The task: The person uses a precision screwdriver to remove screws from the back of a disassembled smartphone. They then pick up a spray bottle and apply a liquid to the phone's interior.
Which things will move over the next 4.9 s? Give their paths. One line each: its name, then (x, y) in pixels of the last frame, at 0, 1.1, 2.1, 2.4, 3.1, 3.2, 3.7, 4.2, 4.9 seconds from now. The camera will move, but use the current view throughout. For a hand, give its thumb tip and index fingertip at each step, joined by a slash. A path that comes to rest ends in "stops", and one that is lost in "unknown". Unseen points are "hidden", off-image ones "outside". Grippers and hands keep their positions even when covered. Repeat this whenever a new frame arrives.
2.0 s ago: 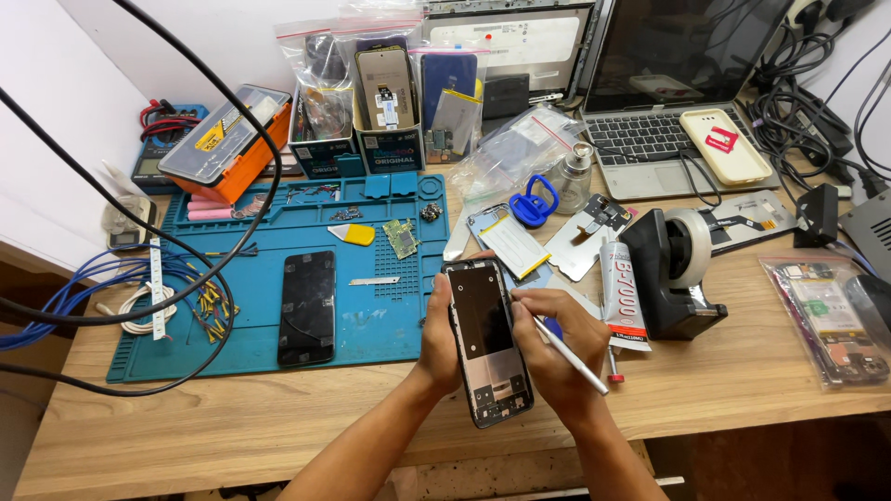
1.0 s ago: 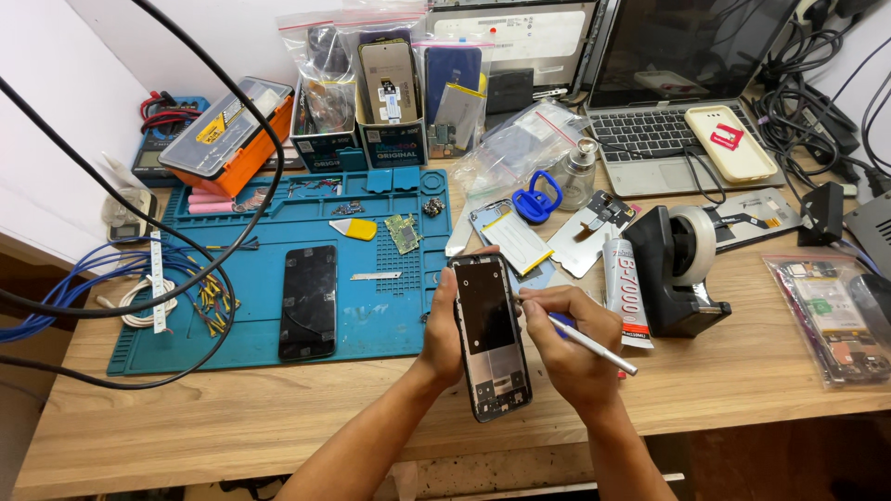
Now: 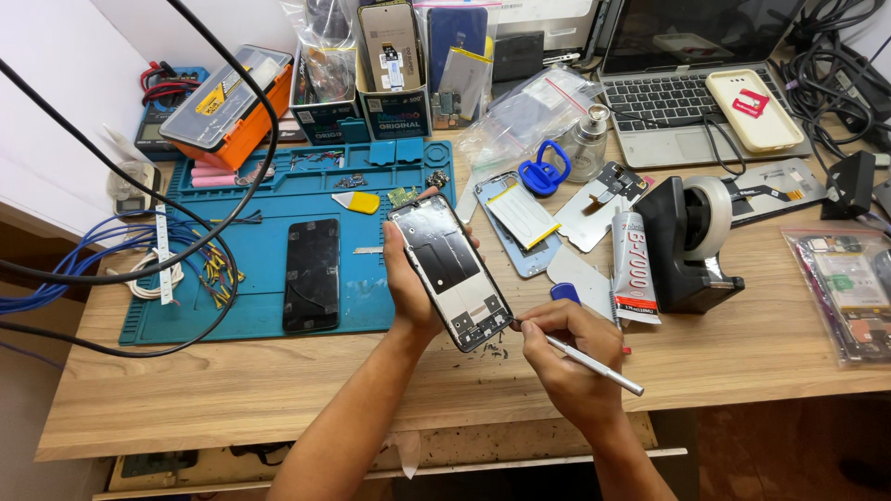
disassembled smartphone frame: (448, 273) (459, 279) (485, 299) (486, 303) (495, 315) (496, 316) (492, 324) (494, 319) (485, 304)
silver precision tool: (582, 358) (572, 373) (566, 344) (559, 341) (574, 332) (577, 327) (606, 287) (602, 290) (580, 309)
left hand: (389, 229)/(435, 199) (400, 234)/(448, 207) (437, 244)/(489, 226) (440, 245)/(495, 229) (457, 252)/(510, 230) (461, 252)/(514, 231) (477, 248)/(537, 255) (475, 254)/(530, 246) (454, 236)/(508, 230)
right hand: (530, 330)/(530, 339) (519, 334)/(524, 326) (519, 307)/(524, 299) (516, 305)/(522, 296) (527, 292)/(529, 295) (531, 287)/(533, 289) (545, 272)/(551, 270) (546, 272)/(548, 277) (531, 292)/(533, 294)

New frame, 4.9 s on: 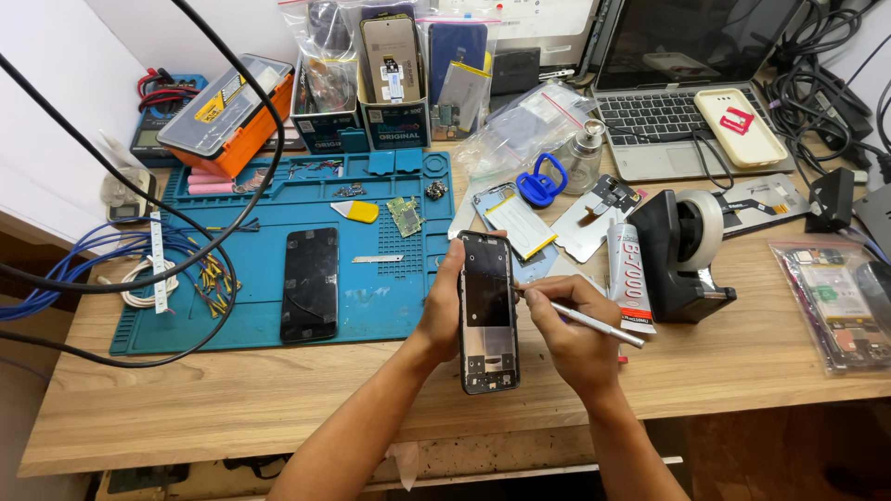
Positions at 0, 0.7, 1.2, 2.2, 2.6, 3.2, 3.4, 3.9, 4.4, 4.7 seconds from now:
disassembled smartphone frame: (489, 312) (480, 302) (478, 297) (460, 282) (454, 283) (452, 284) (451, 284) (453, 283) (455, 280) (476, 281)
silver precision tool: (582, 317) (579, 332) (580, 342) (581, 349) (581, 344) (582, 341) (583, 344) (581, 352) (585, 349) (611, 335)
left hand: (459, 244)/(511, 239) (446, 239)/(496, 233) (441, 235)/(490, 227) (410, 231)/(461, 213) (395, 254)/(436, 209) (390, 280)/(420, 214) (388, 282)/(417, 214) (396, 283)/(419, 214) (399, 297)/(397, 215) (526, 335)/(499, 255)
right hand: (534, 301)/(536, 303) (527, 317)/(530, 321) (527, 327)/(529, 333) (526, 330)/(526, 338) (531, 330)/(533, 338) (535, 319)/(534, 329) (533, 321)/(535, 333) (529, 328)/(532, 342) (532, 323)/(534, 335) (560, 307)/(562, 315)

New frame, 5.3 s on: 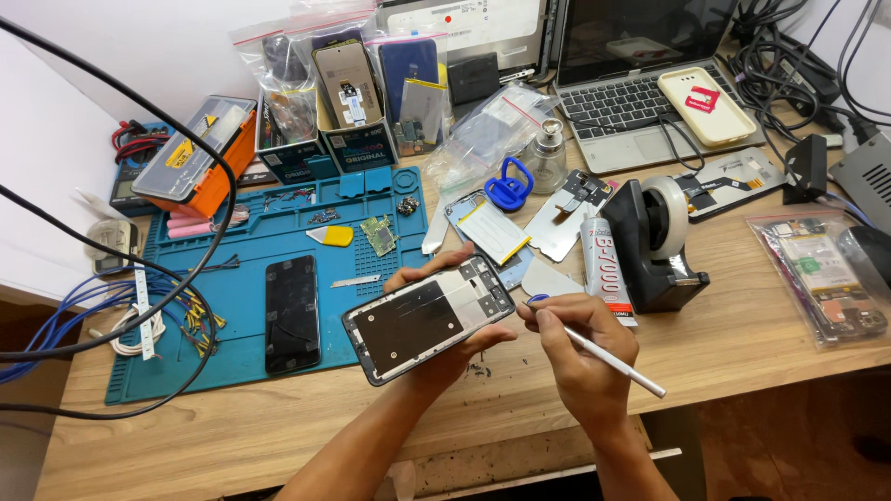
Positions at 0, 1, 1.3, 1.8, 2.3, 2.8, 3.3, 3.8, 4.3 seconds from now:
disassembled smartphone frame: (429, 319) (428, 329) (431, 331) (428, 334) (416, 382) (404, 379) (403, 384) stops
silver precision tool: (600, 352) (563, 356) (560, 346) (552, 355) (558, 391) (552, 397) (542, 393) (541, 405) (548, 403)
left hand: (513, 350)/(445, 277) (516, 365)/(459, 277) (517, 370)/(452, 286) (505, 369)/(435, 302) (499, 405)/(414, 343) (482, 396)/(399, 343) (487, 404)/(402, 349) (487, 407)/(402, 345) (494, 408)/(409, 344)
right hand: (546, 320)/(546, 325) (515, 319)/(520, 314) (512, 312)/(519, 305) (511, 319)/(513, 314) (506, 361)/(507, 363) (501, 362)/(503, 373) (492, 360)/(495, 360) (491, 370)/(493, 365) (497, 369)/(497, 367)

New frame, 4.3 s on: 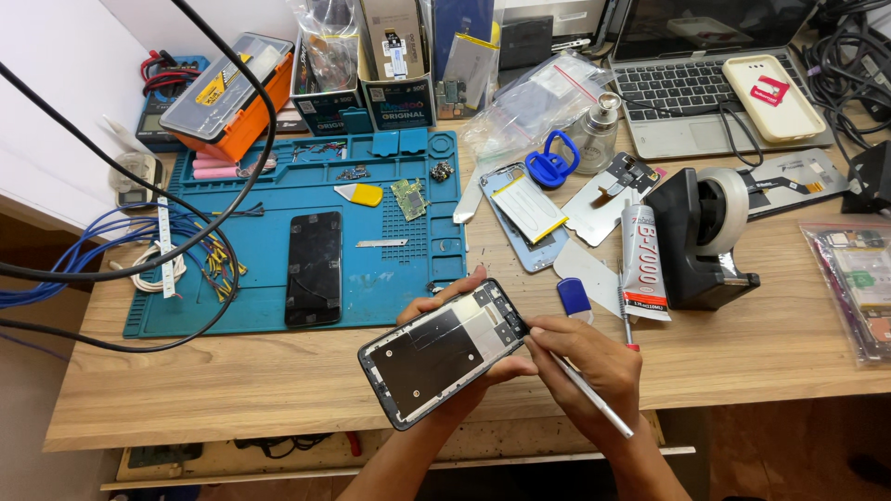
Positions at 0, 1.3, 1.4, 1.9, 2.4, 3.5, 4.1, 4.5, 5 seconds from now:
silver precision tool: (585, 388) (590, 391) (585, 382) (576, 363) (582, 352) (593, 377) (586, 375) (591, 374) (593, 373)
left hand: (530, 386)/(446, 310) (533, 387)/(452, 312) (541, 391)/(456, 312) (541, 397)/(458, 316) (542, 404)/(464, 317) (540, 395)/(458, 319) (540, 392)/(459, 318) (544, 404)/(460, 319) (543, 404)/(459, 319)
right hand: (532, 347)/(534, 345) (537, 346)/(542, 350) (531, 342)/(540, 342) (524, 324)/(529, 319) (526, 317)/(533, 316) (537, 337)/(541, 341) stops

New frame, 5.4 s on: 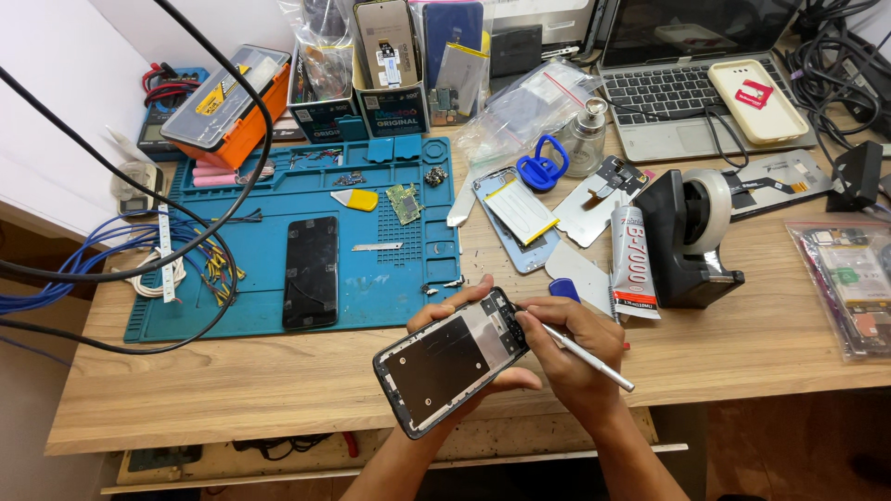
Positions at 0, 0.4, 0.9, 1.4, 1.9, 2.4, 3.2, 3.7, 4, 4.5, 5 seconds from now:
disassembled smartphone frame: (451, 362) (445, 358) (445, 360) (420, 365) (410, 368) (412, 369) (414, 370) (417, 372) stops
silver precision tool: (579, 351) (587, 372) (585, 369) (561, 398) (544, 391) (553, 395) (550, 404) (545, 398) (548, 403) (544, 401) (541, 394)
left hand: (534, 404)/(456, 318) (531, 393)/(448, 313) (531, 399)/(449, 313) (495, 381)/(421, 333) (479, 364)/(412, 338) (482, 367)/(414, 337) (487, 373)/(419, 339) (491, 378)/(422, 338) stops
right hand: (524, 321)/(527, 321) (534, 340)/(535, 347) (532, 335)/(530, 341) (513, 362)/(514, 354) (498, 360)/(498, 349) (506, 363)/(505, 358) (505, 369)/(504, 361) (500, 361)/(502, 355) (504, 367)/(504, 361) (501, 366)/(502, 361) (499, 363)/(500, 355)

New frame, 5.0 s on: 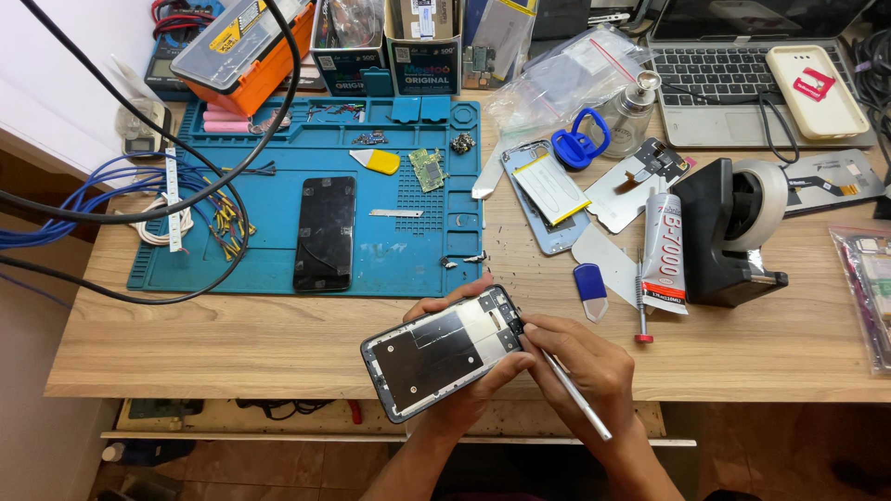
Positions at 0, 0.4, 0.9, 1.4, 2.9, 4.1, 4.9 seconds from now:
silver precision tool: (569, 385) (571, 385) (568, 376) (573, 394) (573, 375) (581, 367) (581, 375)
left hand: (526, 368)/(452, 320) (527, 368)/(453, 320) (531, 372)/(459, 323) (524, 371)/(452, 320) (539, 390)/(469, 320) (543, 399)/(475, 321) (540, 391)/(468, 321)
right hand: (526, 348)/(528, 340) (527, 349)/(529, 341) (522, 339)/(524, 331) (523, 352)/(531, 354) (530, 334)/(531, 336) stops

